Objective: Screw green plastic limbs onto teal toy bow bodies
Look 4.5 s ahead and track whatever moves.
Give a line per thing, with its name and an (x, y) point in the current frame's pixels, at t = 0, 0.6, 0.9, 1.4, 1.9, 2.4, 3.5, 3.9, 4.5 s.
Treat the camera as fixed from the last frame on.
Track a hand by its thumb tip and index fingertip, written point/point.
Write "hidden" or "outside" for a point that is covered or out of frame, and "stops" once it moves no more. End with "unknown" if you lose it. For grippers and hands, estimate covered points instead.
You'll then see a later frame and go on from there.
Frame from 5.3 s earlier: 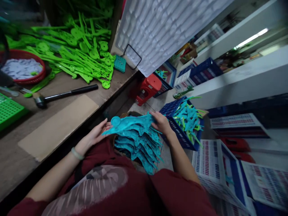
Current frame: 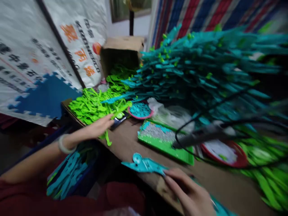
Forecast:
teal toy bow body: (173, 175) (190, 180) stops
green plastic bow limb: hidden (159, 157) (162, 158) (164, 156) (159, 153) (161, 154) (166, 146) (159, 142) (151, 139)
left hand: (112, 119)/(113, 116) (159, 174)/(164, 165) (157, 173)/(160, 157) (157, 164)/(161, 158) (158, 158)/(160, 156) (159, 162)/(162, 150) (152, 152)/(163, 140) (158, 155)/(158, 152) (150, 149)/(153, 146)
right hand: (162, 174)/(158, 176) (164, 168)/(165, 172) (159, 167)/(164, 173) (160, 163)/(164, 170) (163, 163)/(161, 165) (171, 167)/(169, 164) (164, 160)/(166, 165) (160, 155)/(160, 160) (154, 149)/(155, 155)

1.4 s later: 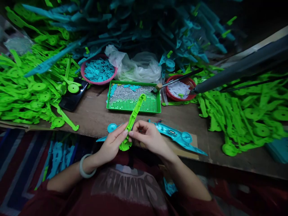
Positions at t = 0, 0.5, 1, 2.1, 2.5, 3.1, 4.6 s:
green plastic bow limb: (132, 120) (127, 119) (129, 120) (131, 111) (122, 110) (113, 110) (121, 112)
left hand: (127, 131)/(131, 122) (127, 125)/(130, 120) (128, 129)/(130, 115) (117, 124)/(125, 106) (124, 126)/(124, 122) (115, 122)/(119, 116) (116, 124)/(118, 109)
right hand: (127, 132)/(134, 134) (132, 128)/(131, 129) (140, 130)/(138, 126) (130, 129)/(134, 131) (125, 126)/(127, 129) (118, 121)/(122, 125) (119, 123)/(122, 127)

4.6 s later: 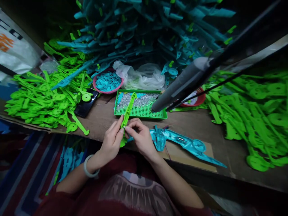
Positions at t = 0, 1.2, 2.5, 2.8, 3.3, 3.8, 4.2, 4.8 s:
green plastic bow limb: (126, 117) (131, 122) (132, 123) (132, 125) (131, 126) (129, 127) (128, 126) (126, 123)
left hand: (122, 129)/(124, 115) (126, 131)/(131, 135) (128, 133)/(128, 122) (128, 131)/(128, 124) (127, 134)/(127, 125) (125, 133)/(126, 127) (125, 134)/(125, 125) (124, 128)/(125, 126)
right hand: (125, 127)/(128, 131) (130, 132)/(131, 135) (135, 133)/(136, 139) (135, 132)/(135, 136) (132, 135)/(134, 140) (130, 134)/(132, 139) (129, 134)/(130, 139) (142, 125)/(140, 128)

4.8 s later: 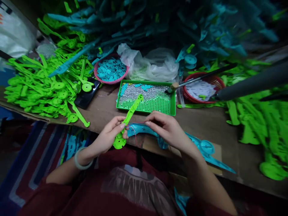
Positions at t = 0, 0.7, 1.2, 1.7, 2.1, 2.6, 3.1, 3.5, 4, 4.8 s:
teal toy bow body: (161, 137) (161, 137) (161, 137) (161, 137) (161, 137) (161, 137) (161, 137) (162, 133) (161, 133) (166, 128)
green plastic bow limb: (128, 119) (138, 110) (138, 109) (138, 111) (138, 113) (137, 115) (133, 105) (97, 113) (92, 111) (121, 113)
left hand: (125, 124)/(127, 121) (137, 118)/(142, 117) (134, 116)/(140, 113) (135, 117)/(141, 119) (134, 118)/(140, 118) (134, 119)/(141, 123) (130, 106)/(137, 113) (95, 110)/(104, 114) (91, 107)/(96, 105) (122, 111)/(119, 114)
right hand: (146, 122)/(144, 125) (144, 112)/(145, 117) (141, 112)/(137, 114) (144, 115)/(139, 113) (143, 115)/(140, 117) (140, 116)/(139, 117) (136, 106)/(141, 105) (154, 124)/(154, 123) (118, 125)/(118, 113) (128, 119)/(130, 123)

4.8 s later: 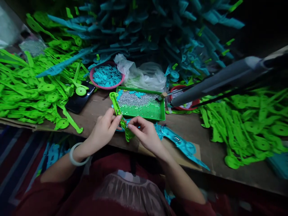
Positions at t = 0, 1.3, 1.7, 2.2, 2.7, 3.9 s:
green plastic bow limb: (121, 118) (120, 123) (122, 122) (123, 125) (119, 128) (125, 130)
left hand: (123, 116)/(118, 119) (124, 125)/(123, 121) (124, 128)/(124, 126) (126, 138)/(123, 131) (125, 139)/(122, 132) (130, 142)/(125, 134)
right hand: (128, 124)/(129, 127) (127, 130)/(127, 133) (128, 131)/(129, 134) (128, 135)/(129, 137) (125, 136)/(126, 139) (122, 131)/(125, 131)

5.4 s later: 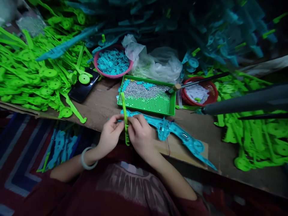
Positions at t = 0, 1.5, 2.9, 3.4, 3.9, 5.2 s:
teal toy bow body: (163, 128) (163, 128) (163, 128) (163, 128) (177, 136) (174, 133)
green plastic bow limb: (126, 119) (136, 129) (126, 118) (123, 118) (119, 114) (119, 120)
left hand: (126, 122)/(125, 118) (136, 134)/(134, 138) (133, 122)/(132, 120) (128, 119)/(125, 116) (122, 115)/(121, 112) (121, 120)/(118, 121)
right hand: (129, 123)/(123, 121) (134, 128)/(139, 126) (135, 129)/(131, 127) (136, 136)/(134, 126) (148, 138)/(146, 130) (140, 133)/(137, 133)

